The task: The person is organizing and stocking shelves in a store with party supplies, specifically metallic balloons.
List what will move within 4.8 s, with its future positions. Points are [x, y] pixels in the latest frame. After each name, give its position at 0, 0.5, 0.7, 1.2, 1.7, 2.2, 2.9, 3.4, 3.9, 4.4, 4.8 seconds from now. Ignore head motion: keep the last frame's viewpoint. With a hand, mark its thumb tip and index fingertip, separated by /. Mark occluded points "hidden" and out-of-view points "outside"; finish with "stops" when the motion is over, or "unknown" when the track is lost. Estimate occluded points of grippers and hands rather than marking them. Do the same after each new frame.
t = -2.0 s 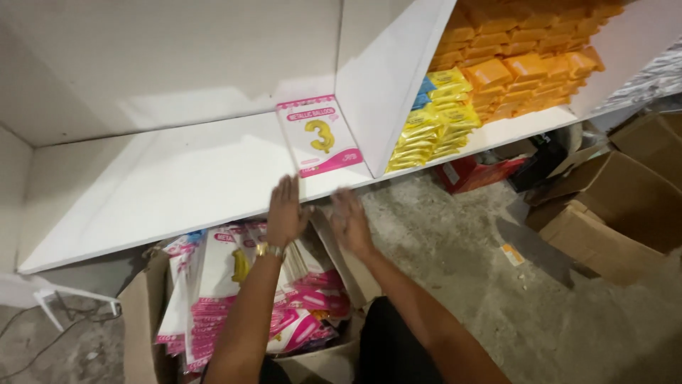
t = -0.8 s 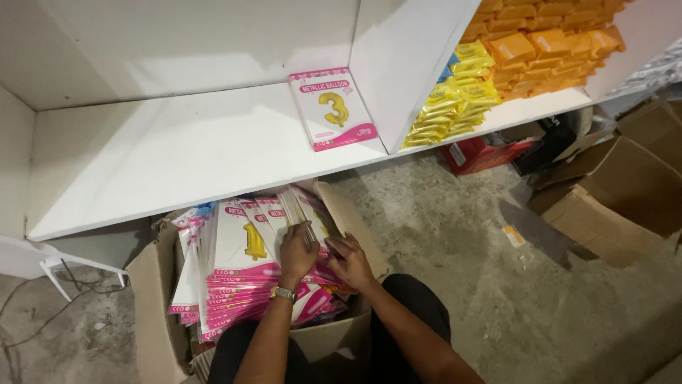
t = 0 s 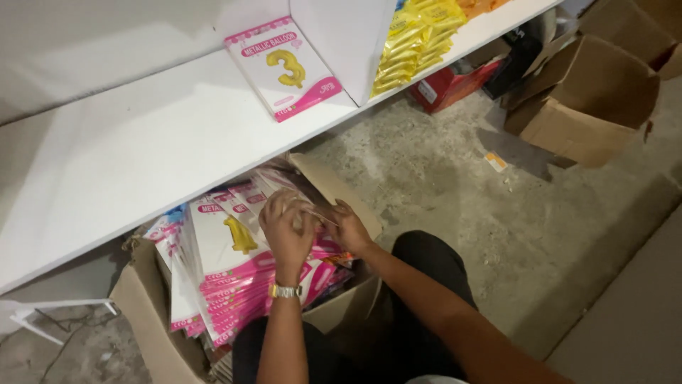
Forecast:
number 3 balloon packet: [302, 203] [300, 170] [292, 117] [298, 105] [299, 87] [316, 72] [306, 74] stops
left hand: [309, 214]/[308, 206] [345, 245]/[334, 221] [302, 189]/[296, 159] [317, 156]/[294, 126] [309, 139]/[290, 118] [312, 131]/[288, 109] [300, 126]/[282, 105] [295, 176]/[279, 152] [303, 223]/[293, 207] [295, 225]/[284, 207] [309, 225]/[303, 189]
right hand: [327, 222]/[316, 207] [361, 186]/[350, 167] [342, 147]/[325, 127] [348, 140]/[323, 111] [340, 123]/[327, 96] [339, 120]/[316, 101] [333, 113]/[310, 98] [314, 153]/[310, 146] [327, 232]/[318, 209] [318, 229]/[318, 212] [308, 181]/[301, 180]

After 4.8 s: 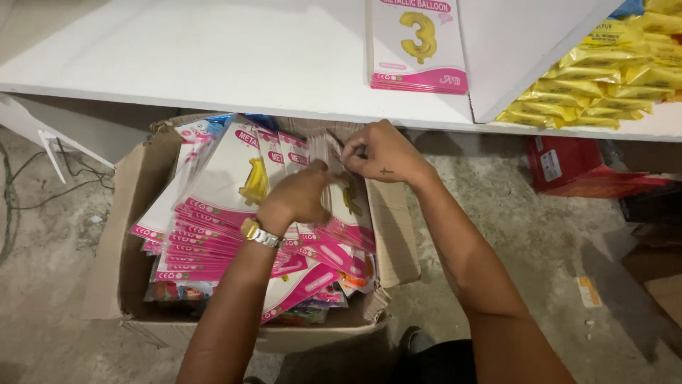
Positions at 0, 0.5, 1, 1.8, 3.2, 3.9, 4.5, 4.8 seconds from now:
number 2 balloon packet: [347, 192] [351, 196] [337, 132] [455, 57] [461, 17] [431, 28] stops
left hand: [326, 209]/[343, 171] [336, 191]/[332, 182] [280, 105]/[279, 86] [382, 119]/[375, 80] [381, 125]/[373, 86] [306, 173]/[307, 141] [296, 188]/[312, 167] [305, 197]/[310, 153]
right hand: [352, 162]/[345, 157] [345, 166]/[344, 153] [348, 152]/[350, 134] [447, 118]/[435, 93] [421, 98]/[413, 85] [338, 232]/[317, 193] [331, 212]/[331, 204] [304, 216]/[302, 205]

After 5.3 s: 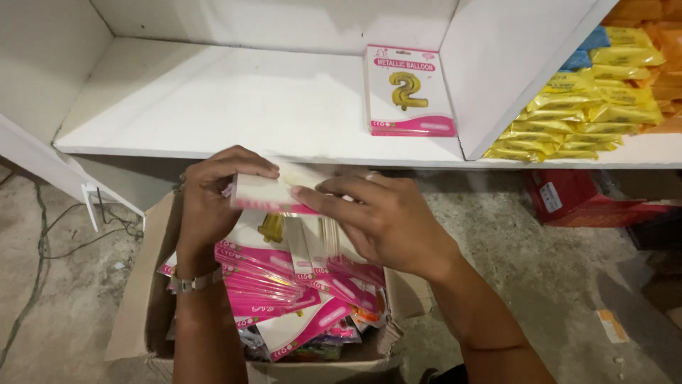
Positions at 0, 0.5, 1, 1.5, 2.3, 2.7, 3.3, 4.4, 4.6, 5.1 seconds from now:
number 2 balloon packet: [293, 189] [388, 108] [401, 113] [395, 98] [406, 90] [404, 86] [409, 86] [407, 78] stops
left hand: [271, 193]/[277, 174] [345, 166]/[343, 114] [367, 161]/[363, 130] [365, 154]/[369, 122] [381, 149]/[368, 118] [388, 152]/[368, 120] [370, 167]/[360, 133] [302, 216]/[296, 205] [304, 215]/[301, 205] [306, 219]/[302, 210]
right hand: [338, 209]/[301, 194] [411, 131]/[388, 116] [409, 168]/[394, 128] [409, 144]/[402, 128] [402, 132]/[406, 121] [401, 134]/[405, 115] [398, 136]/[397, 119] [328, 209]/[347, 219] [327, 213]/[350, 220] [324, 212]/[345, 206]

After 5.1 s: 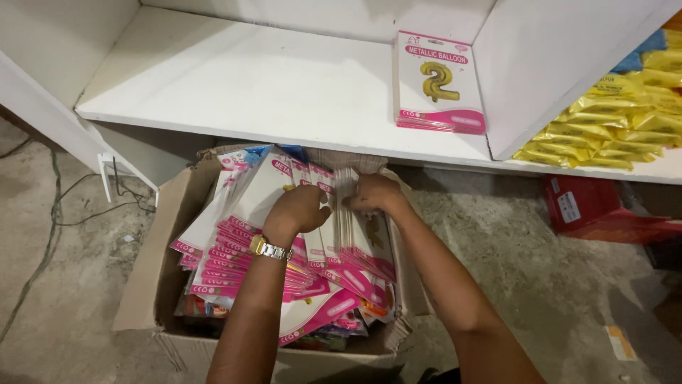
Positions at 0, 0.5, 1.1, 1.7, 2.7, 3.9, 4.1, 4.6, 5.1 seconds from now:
number 2 balloon packet: hidden hidden [330, 232] [315, 196] [426, 139] [459, 107] [456, 105] [453, 86] [456, 83]
left hand: [327, 211]/[322, 202] [337, 218]/[330, 207] [293, 236]/[292, 231] [266, 190]/[272, 177] [374, 139]/[380, 133] [416, 145]/[410, 115] [422, 146]/[412, 117] [421, 155]/[421, 120] [425, 156]/[418, 121]
right hand: [343, 206]/[364, 201] [348, 209]/[364, 209] [326, 202]/[320, 203] [352, 173]/[365, 132] [440, 206]/[466, 142] [438, 179]/[426, 155] [443, 168]/[436, 143] [440, 139]/[436, 127] [435, 129]/[441, 119]

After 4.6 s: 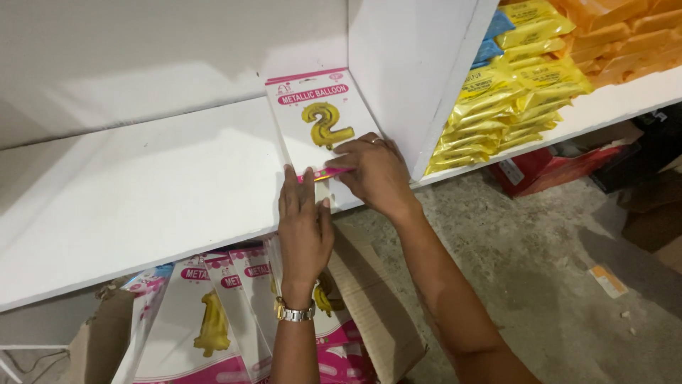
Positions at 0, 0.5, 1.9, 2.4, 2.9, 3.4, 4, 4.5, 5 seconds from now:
number 2 balloon packet: hidden hidden hidden [287, 314] [195, 377] [172, 207] [301, 130] [304, 137] [316, 122]
left hand: [324, 202]/[308, 169] [329, 202]/[306, 170] [269, 294]/[263, 277] [252, 277]/[251, 285] [136, 309]/[150, 287] [188, 260]/[182, 238] [282, 218]/[256, 182] [328, 202]/[273, 164] [325, 204]/[286, 165]
right hand: [338, 177]/[330, 166] [328, 170]/[331, 157] [300, 283]/[318, 274] [271, 316]/[287, 295] [224, 299]/[230, 245] [258, 228]/[253, 183] [344, 151]/[356, 114] [349, 183]/[346, 136] [334, 196]/[326, 149]

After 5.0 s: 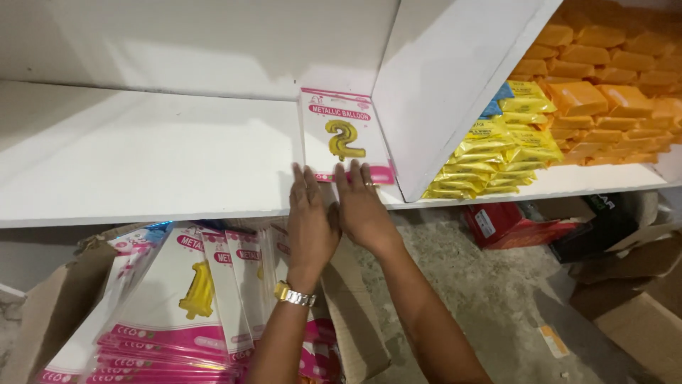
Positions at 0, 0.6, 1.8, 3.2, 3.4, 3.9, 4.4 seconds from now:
number 2 balloon packet: [344, 140] [349, 133] [359, 172] stops
number 2 balloon packet: hidden hidden hidden [244, 314] [212, 329] [165, 186] [249, 165]
left hand: [328, 214]/[302, 171] [333, 216]/[313, 173] [254, 298]/[256, 283] [188, 338]/[181, 333] [130, 354]/[116, 349] [78, 247]/[76, 234] [169, 222]/[163, 204]
right hand: [336, 209]/[339, 166] [347, 185]/[346, 154] [269, 296]/[301, 291] [215, 307]/[238, 312] [222, 271]/[229, 269] [246, 214]/[279, 162] [304, 197]/[302, 158]

